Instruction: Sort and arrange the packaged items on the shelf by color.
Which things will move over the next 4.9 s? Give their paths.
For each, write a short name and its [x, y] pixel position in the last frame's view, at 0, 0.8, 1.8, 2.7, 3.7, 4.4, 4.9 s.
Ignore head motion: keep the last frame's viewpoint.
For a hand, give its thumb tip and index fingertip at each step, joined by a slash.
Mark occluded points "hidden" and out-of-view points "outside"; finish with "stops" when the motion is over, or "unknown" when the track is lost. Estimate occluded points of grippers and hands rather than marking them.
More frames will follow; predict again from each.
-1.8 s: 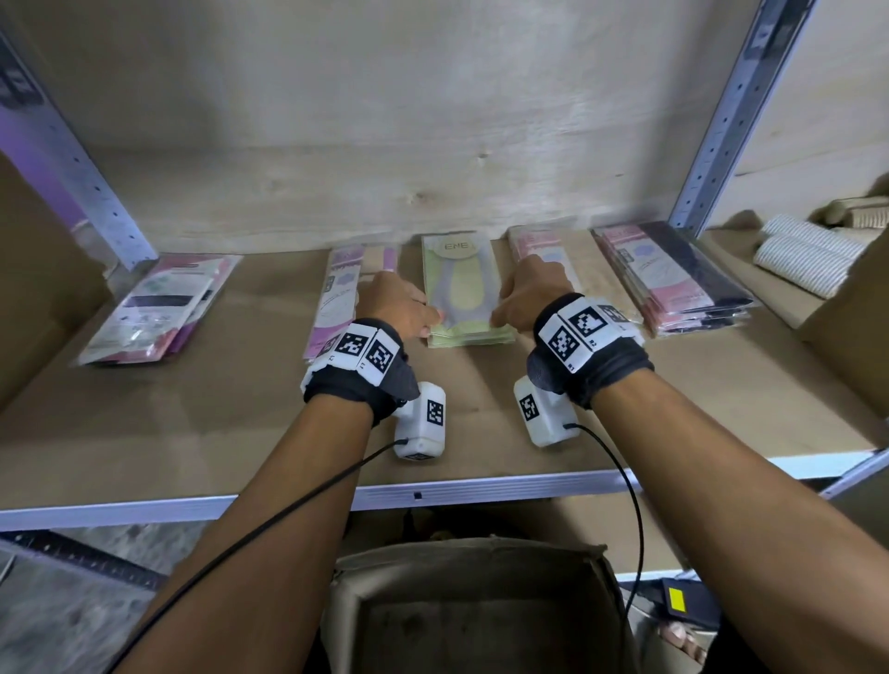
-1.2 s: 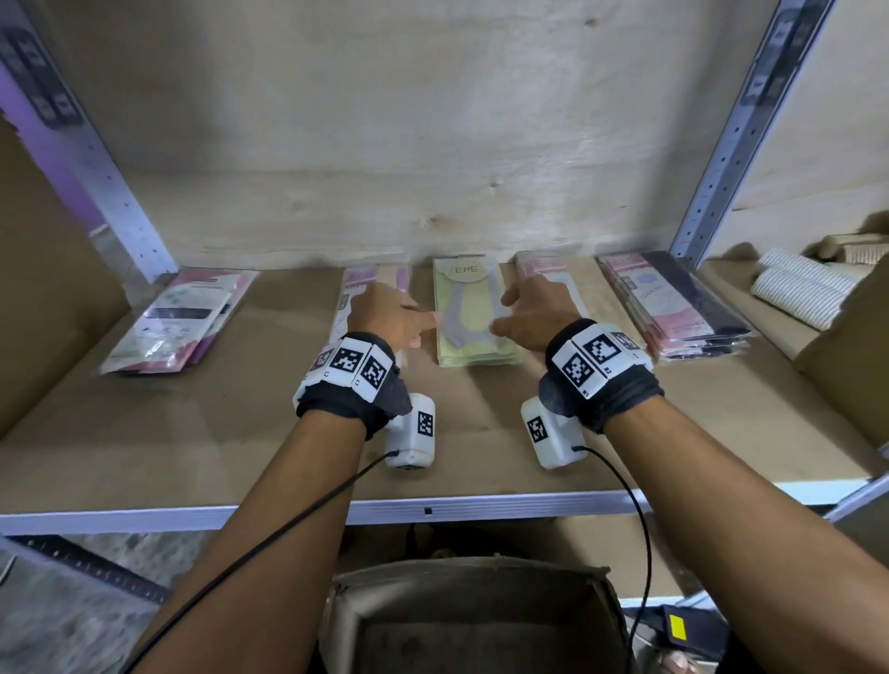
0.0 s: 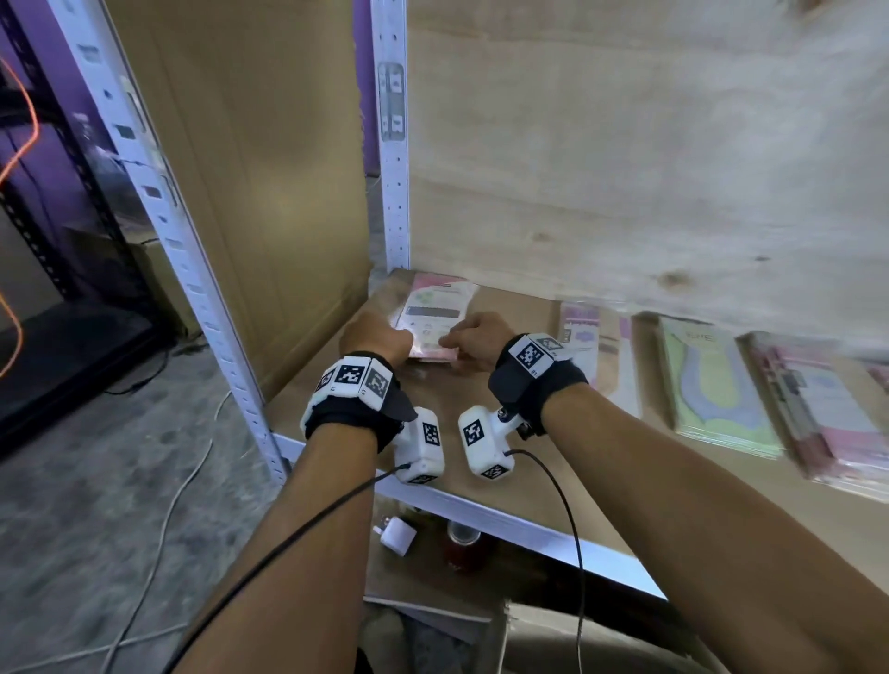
pink and black stocking packet: [433, 314] [522, 299] [702, 422] [710, 407] [759, 390] outside outside
left hand: [402, 336]/[391, 335] [531, 272]/[525, 296] [640, 308]/[617, 355] [621, 294]/[647, 328] [813, 438]/[804, 413] outside outside
right hand: [442, 346]/[449, 341] [599, 367]/[582, 334] [866, 454]/[842, 442] [885, 463]/[875, 451] [887, 470]/[853, 446] outside outside

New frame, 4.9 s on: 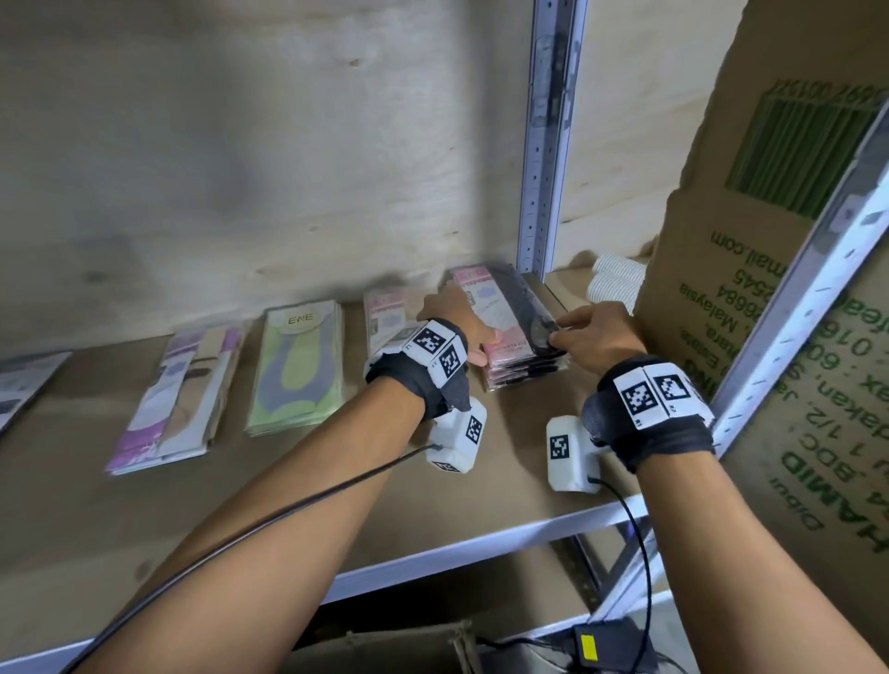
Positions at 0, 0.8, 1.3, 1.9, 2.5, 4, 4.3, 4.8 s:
purple and beige stocking packets: [21, 385] [21, 385] [34, 415] [81, 428] [196, 345] [340, 393] [342, 401] [331, 398]
left hand: [504, 337]/[475, 324] [242, 329]/[242, 344] outside outside outside [126, 352]/[122, 400] [132, 365]/[108, 413] [133, 363]/[185, 381]
right hand: [554, 337]/[557, 324] [395, 336]/[396, 329] [44, 454]/[26, 451] outside/[43, 421] [146, 273]/[81, 347] [353, 385]/[359, 374] [354, 390]/[360, 381] [340, 381]/[344, 371]

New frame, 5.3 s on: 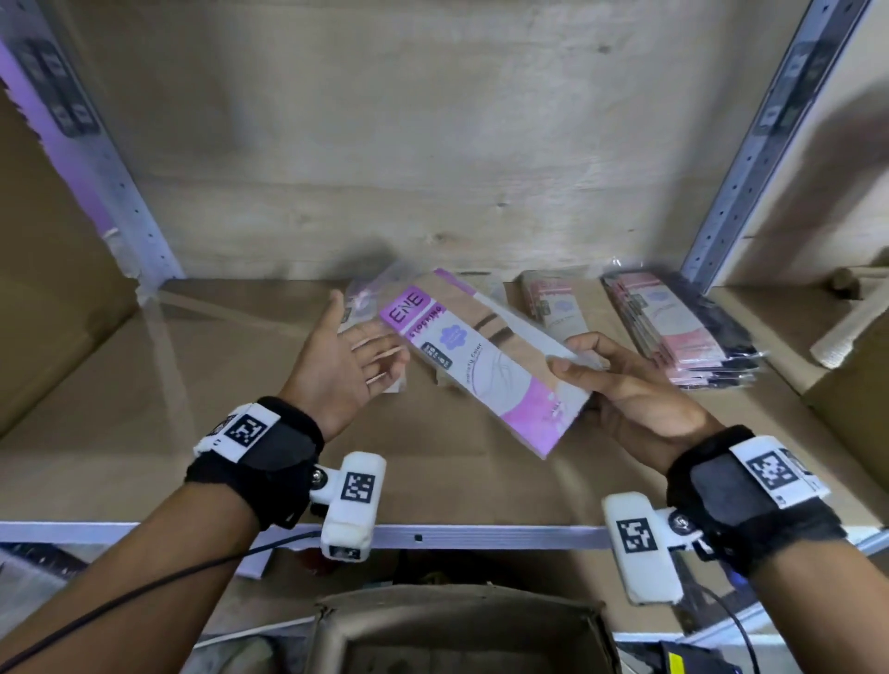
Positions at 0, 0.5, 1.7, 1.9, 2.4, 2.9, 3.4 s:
purple and beige stocking packets: [482, 359] [457, 350] [444, 348] [405, 326] [352, 311] [364, 328] [364, 329]
left hand: [344, 290]/[402, 325] [415, 329]/[424, 361] [407, 399]/[416, 388] [368, 384]/[375, 376] [326, 358]/[319, 353] [338, 367]/[333, 360] [332, 355]/[327, 358]
right hand: [555, 366]/[566, 354] [488, 359]/[496, 379] [472, 393]/[470, 376] [430, 374]/[443, 353] [371, 349]/[400, 324] [382, 362]/[406, 334] [381, 358]/[406, 332]

